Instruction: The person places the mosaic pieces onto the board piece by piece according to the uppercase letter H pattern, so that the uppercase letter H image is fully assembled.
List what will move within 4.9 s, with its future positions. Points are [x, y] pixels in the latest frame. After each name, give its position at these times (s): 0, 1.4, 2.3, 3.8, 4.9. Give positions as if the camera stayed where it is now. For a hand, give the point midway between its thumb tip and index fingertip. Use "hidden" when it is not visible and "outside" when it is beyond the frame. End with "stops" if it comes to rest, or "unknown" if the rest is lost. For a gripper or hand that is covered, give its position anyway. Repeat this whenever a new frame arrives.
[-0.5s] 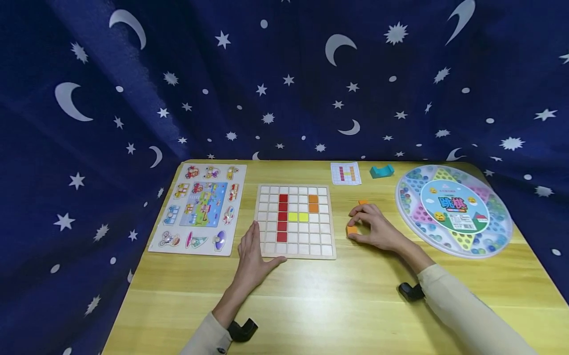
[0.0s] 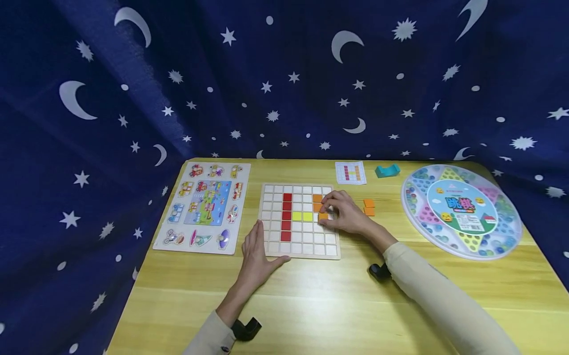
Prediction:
orange square mosaic tile: [370, 211] [370, 211] [370, 212] [365, 215] [338, 212]
right hand: [328, 220] [322, 220] [363, 218] [369, 215] [340, 215]

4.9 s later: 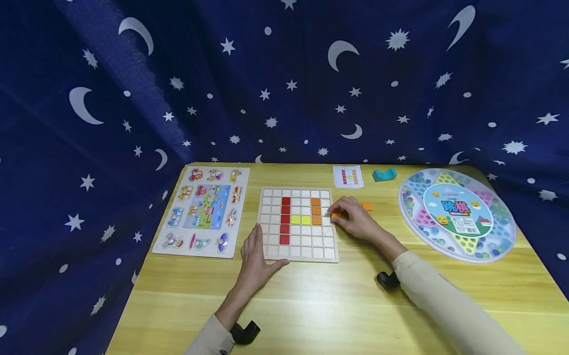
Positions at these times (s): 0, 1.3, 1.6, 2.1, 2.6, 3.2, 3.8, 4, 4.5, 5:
orange square mosaic tile: [335, 215] [316, 230] stops
orange square mosaic tile: [367, 206] [367, 206] [367, 206] [367, 206] [366, 207] [366, 207] [364, 208] [363, 209] [340, 228] [342, 229]
right hand: [337, 218] [318, 233] [319, 233] [343, 218] [366, 207] [368, 207] [368, 209] [368, 210] [342, 228] [349, 230]

